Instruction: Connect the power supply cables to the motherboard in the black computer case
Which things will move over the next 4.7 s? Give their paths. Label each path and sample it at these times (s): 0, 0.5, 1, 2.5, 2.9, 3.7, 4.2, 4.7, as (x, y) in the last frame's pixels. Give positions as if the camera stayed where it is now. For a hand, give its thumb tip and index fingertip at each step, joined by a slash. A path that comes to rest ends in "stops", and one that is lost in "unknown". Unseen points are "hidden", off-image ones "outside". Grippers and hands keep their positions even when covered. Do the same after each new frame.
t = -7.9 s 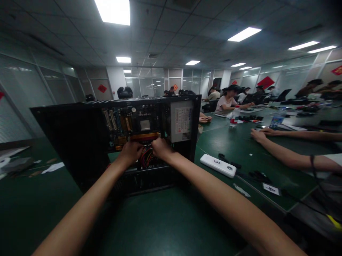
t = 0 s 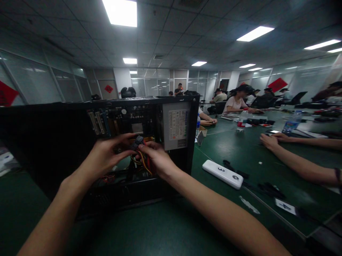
multicolored power cable bundle with connector: (141, 154) (135, 153) (137, 162) stops
left hand: (135, 152)/(136, 135) (128, 150)/(133, 144) (136, 156)/(137, 154) (133, 157)/(137, 156) (133, 156)/(137, 153) (134, 156)/(136, 158) stops
right hand: (137, 145)/(140, 147) (145, 141)/(138, 143) (152, 154)/(148, 156) (146, 155)/(142, 154) (145, 156)/(142, 154) (143, 152)/(142, 152) (144, 151)/(142, 151) (148, 154)/(146, 155)

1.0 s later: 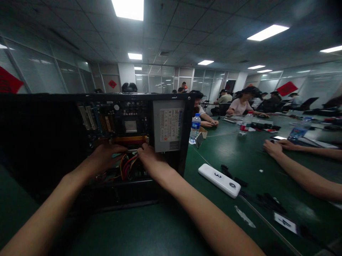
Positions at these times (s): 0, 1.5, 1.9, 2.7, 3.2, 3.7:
right hand: (144, 153)/(140, 155) (138, 154)/(134, 152) (137, 154)/(135, 152) (135, 150)/(134, 150) (136, 149)/(135, 149) (141, 153)/(139, 154)

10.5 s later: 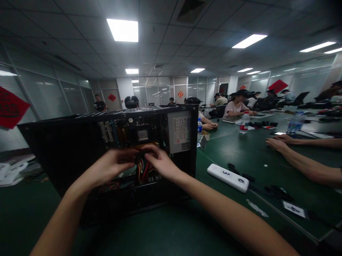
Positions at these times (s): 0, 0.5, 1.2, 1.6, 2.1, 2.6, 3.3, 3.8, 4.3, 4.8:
left hand: (136, 165)/(141, 155) (127, 176)/(137, 163) (142, 159)/(141, 152) (144, 156)/(144, 153) (142, 157)/(144, 154) (139, 162)/(144, 160) (140, 162)/(142, 160) stops
right hand: (144, 156)/(141, 150) (144, 156)/(143, 151) (146, 154)/(144, 150) (150, 150)/(147, 145) (151, 160)/(142, 151) (156, 162)/(154, 162) (155, 166)/(154, 164) (155, 166)/(153, 163) (148, 159)/(145, 159) (148, 160)/(146, 160)

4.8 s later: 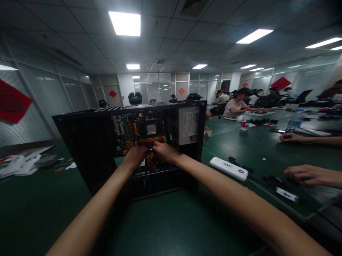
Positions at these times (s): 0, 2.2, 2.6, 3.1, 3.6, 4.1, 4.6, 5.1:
multicolored power cable bundle with connector: (151, 158) (154, 158) (154, 158) (154, 157) (154, 158) (154, 158) (155, 157) (160, 156)
left hand: (149, 153)/(150, 153) (149, 152)/(151, 154) (149, 153)/(151, 155) (150, 152)/(150, 156) (150, 153)/(151, 154) (150, 153)/(152, 153) (149, 153)/(152, 154) (142, 152)/(142, 154)
right hand: (157, 152)/(155, 152) (161, 151)/(159, 152) (162, 152)/(160, 152) (162, 152)/(160, 151) (163, 151)/(160, 152) (162, 151)/(159, 152) (163, 151)/(160, 151) (176, 167)/(168, 165)

